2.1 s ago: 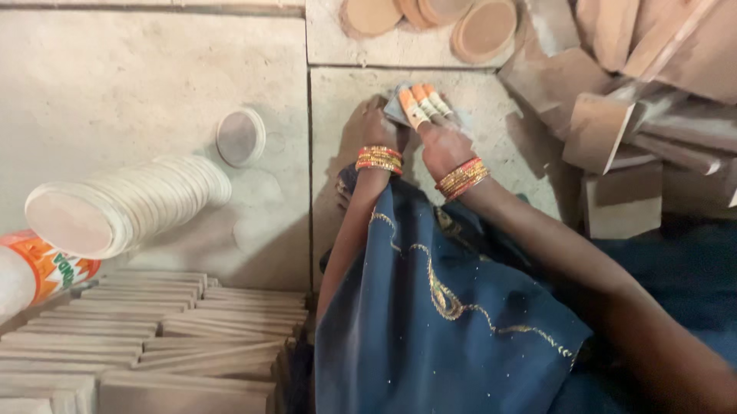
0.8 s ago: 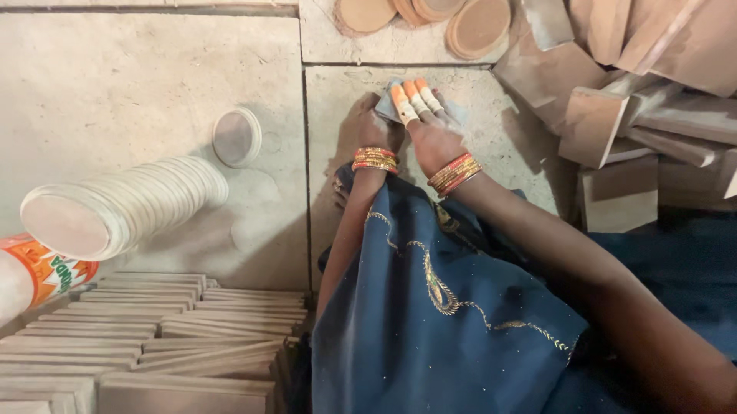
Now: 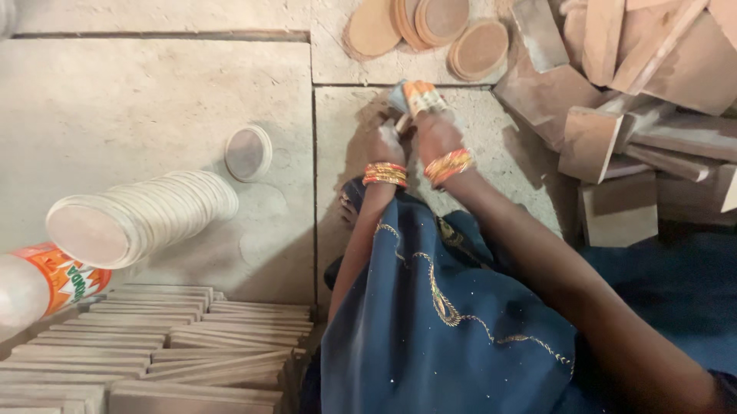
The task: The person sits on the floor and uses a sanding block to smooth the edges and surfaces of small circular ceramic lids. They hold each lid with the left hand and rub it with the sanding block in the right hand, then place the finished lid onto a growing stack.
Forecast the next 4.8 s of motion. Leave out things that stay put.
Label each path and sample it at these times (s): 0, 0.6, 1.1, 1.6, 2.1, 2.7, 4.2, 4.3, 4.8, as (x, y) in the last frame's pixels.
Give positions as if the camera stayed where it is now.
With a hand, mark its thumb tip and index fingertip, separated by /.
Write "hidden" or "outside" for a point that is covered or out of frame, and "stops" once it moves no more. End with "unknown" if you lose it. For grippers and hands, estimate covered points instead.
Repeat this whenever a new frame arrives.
grey sanding block: (410, 99) (422, 98) (412, 111) (415, 109) (406, 124) (412, 121) (417, 121) (413, 112) (405, 131)
round ceramic lid: (403, 122) (408, 120) (403, 131) (405, 127) (398, 140) hidden (400, 135) (403, 132) (391, 153)
left hand: (414, 113)/(405, 106) (406, 128)/(403, 97) (422, 125)/(412, 115) (410, 126)/(406, 107) (418, 128)/(405, 117) (417, 125)/(406, 123) (418, 129)/(409, 115) (406, 135)/(397, 120) (405, 154)/(399, 143)
right hand: (418, 113)/(419, 104) (428, 108)/(422, 93) (420, 133)/(420, 122) (423, 131)/(424, 124) (432, 146)/(417, 123) (427, 143)/(420, 131) (427, 151)/(423, 140) (433, 140)/(430, 130) (425, 170)/(416, 152)

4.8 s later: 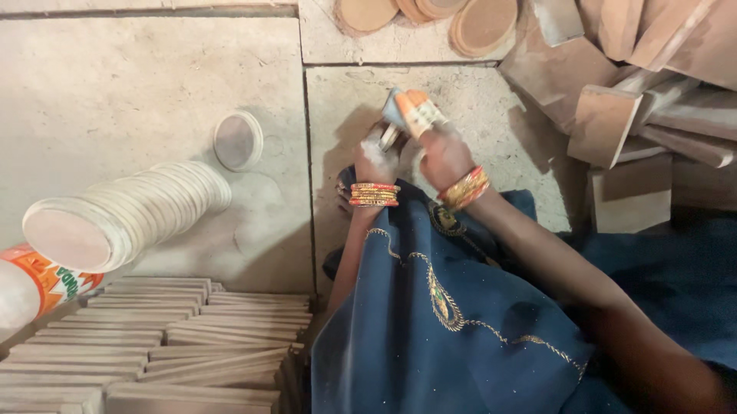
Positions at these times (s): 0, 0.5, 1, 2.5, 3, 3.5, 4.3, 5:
grey sanding block: (404, 113) (405, 126) (403, 132) (393, 114) (387, 127) (445, 68) (413, 135) (425, 138)
round ceramic lid: (389, 136) hidden hidden hidden hidden (384, 111) (390, 132) (402, 122)
left hand: (404, 137)/(398, 125) (396, 125)/(398, 112) (402, 138)/(403, 126) (412, 124)/(405, 114) (404, 137)/(391, 144) (371, 107)/(367, 99) (382, 173)/(366, 146) (379, 176)/(361, 139)
right hand: (425, 153)/(416, 135) (422, 148)/(413, 128) (421, 151)/(406, 124) (431, 147)/(420, 133) (423, 148)/(404, 130) (468, 94)/(461, 66) (396, 168)/(401, 130) (409, 168)/(415, 162)

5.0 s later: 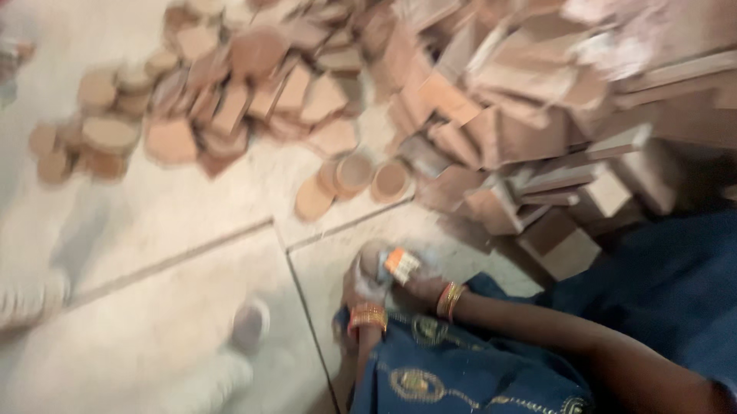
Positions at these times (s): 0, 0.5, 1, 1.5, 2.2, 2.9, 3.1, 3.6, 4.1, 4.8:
grey sanding block: (396, 265) (396, 259) (396, 258) (399, 257) (406, 256) (396, 235) (389, 233) (395, 241) (369, 221) (404, 245)
left hand: (374, 309)/(348, 285) (388, 301)/(356, 276) (389, 297)/(354, 274) (389, 290)/(352, 267) (390, 279)/(348, 258) (390, 273)/(345, 241) stops
right hand: (394, 293)/(397, 286) (399, 276)/(388, 253) (400, 272)/(385, 254) (401, 270)/(387, 249) (424, 267)/(405, 251) (400, 248)/(409, 240) (401, 243)/(409, 237) (394, 253)/(397, 246) (383, 231)/(385, 221) (409, 262)/(409, 254)

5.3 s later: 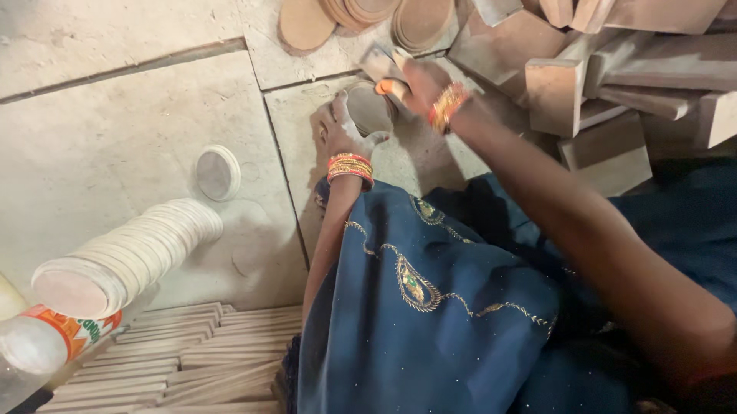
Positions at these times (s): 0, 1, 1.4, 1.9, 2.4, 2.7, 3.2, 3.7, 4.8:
grey sanding block: (381, 67) (405, 100) (411, 108) (391, 106) (416, 111) (387, 104) (394, 99) (424, 118) (416, 118)
round ceramic lid: (368, 108) (370, 108) (371, 109) (369, 107) (370, 107) (370, 105) (370, 106) (371, 105) (379, 124)
left hand: (386, 138)/(340, 90) (388, 139)/(344, 92) (391, 138)/(343, 91) (380, 136)/(343, 88) (389, 139)/(342, 90) (385, 140)/(344, 82) (383, 140)/(343, 83) (389, 144)/(364, 80) (402, 147)/(352, 98)
right hand: (394, 88)/(398, 71) (412, 114)/(419, 103) (416, 121)/(420, 113) (413, 130)/(407, 120) (439, 132)/(434, 120) (409, 120)/(401, 109) (419, 124)/(415, 117) (434, 143)/(441, 136) (432, 142)/(423, 126)

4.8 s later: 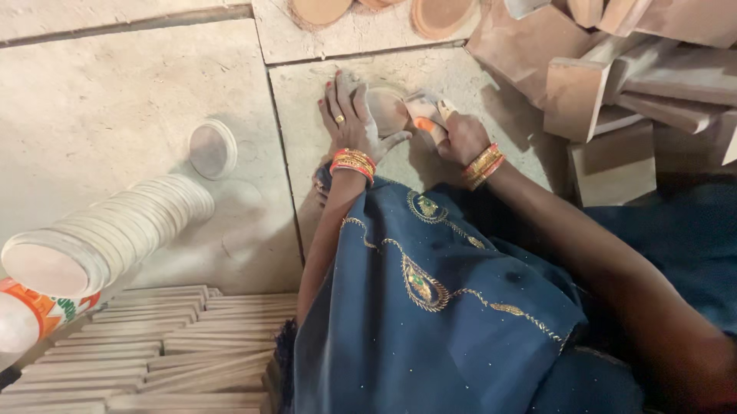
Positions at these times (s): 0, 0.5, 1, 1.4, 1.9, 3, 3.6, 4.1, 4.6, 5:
grey sanding block: (423, 109) (430, 94) (389, 71) (425, 119) (414, 51) (376, 60) (423, 90) (403, 52) (403, 47) (423, 105)
round ceramic lid: (385, 112) (386, 111) (388, 107) (387, 105) (386, 96) stops
left hand: (406, 138)/(360, 82) (405, 136)/(361, 79) (395, 141)/(362, 77) (398, 137)/(362, 76) (400, 122)/(358, 66) (399, 123)/(356, 67) (398, 122)/(360, 67) (397, 121)/(359, 66) (396, 128)/(354, 83) (393, 135)/(359, 78)
right hand: (437, 135)/(429, 118) (426, 111)/(441, 97) (410, 87)/(418, 76) (420, 132)/(441, 109) (416, 68)/(435, 61) (408, 67)/(403, 57) (422, 110)/(436, 99) (412, 74)/(409, 56) (412, 61)/(417, 31) (417, 123)/(432, 102)

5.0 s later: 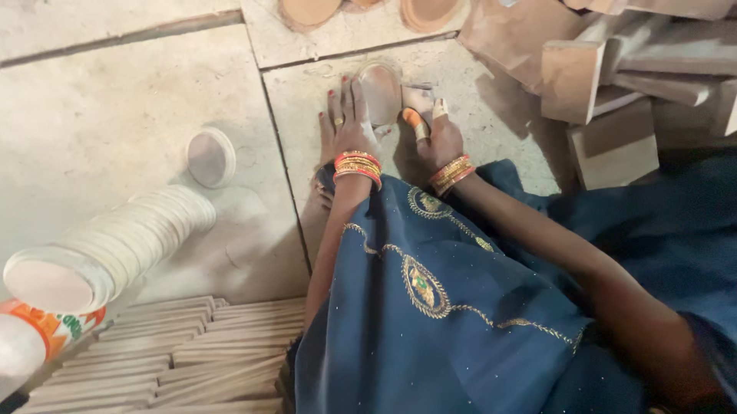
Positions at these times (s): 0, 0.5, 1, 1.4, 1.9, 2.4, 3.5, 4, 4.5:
grey sanding block: (418, 101) (361, 45) (418, 107) (422, 90) (392, 56) (421, 90) (418, 111) (412, 73) (386, 76)
left hand: (390, 133)/(353, 78) (379, 121)/(357, 74) (384, 130)/(353, 73) (386, 130)/(354, 74) (369, 123)/(351, 67) (389, 130)/(351, 70) (383, 123)/(352, 72) (393, 130)/(353, 73) (371, 114)/(354, 66)
right hand: (413, 120)/(427, 97) (381, 50)/(381, 35) (410, 122)/(430, 106) (411, 104)/(427, 79) (403, 66)/(408, 56) (436, 104)/(444, 96) (416, 123)/(430, 114) (434, 88)/(418, 65) (409, 81)/(380, 64)

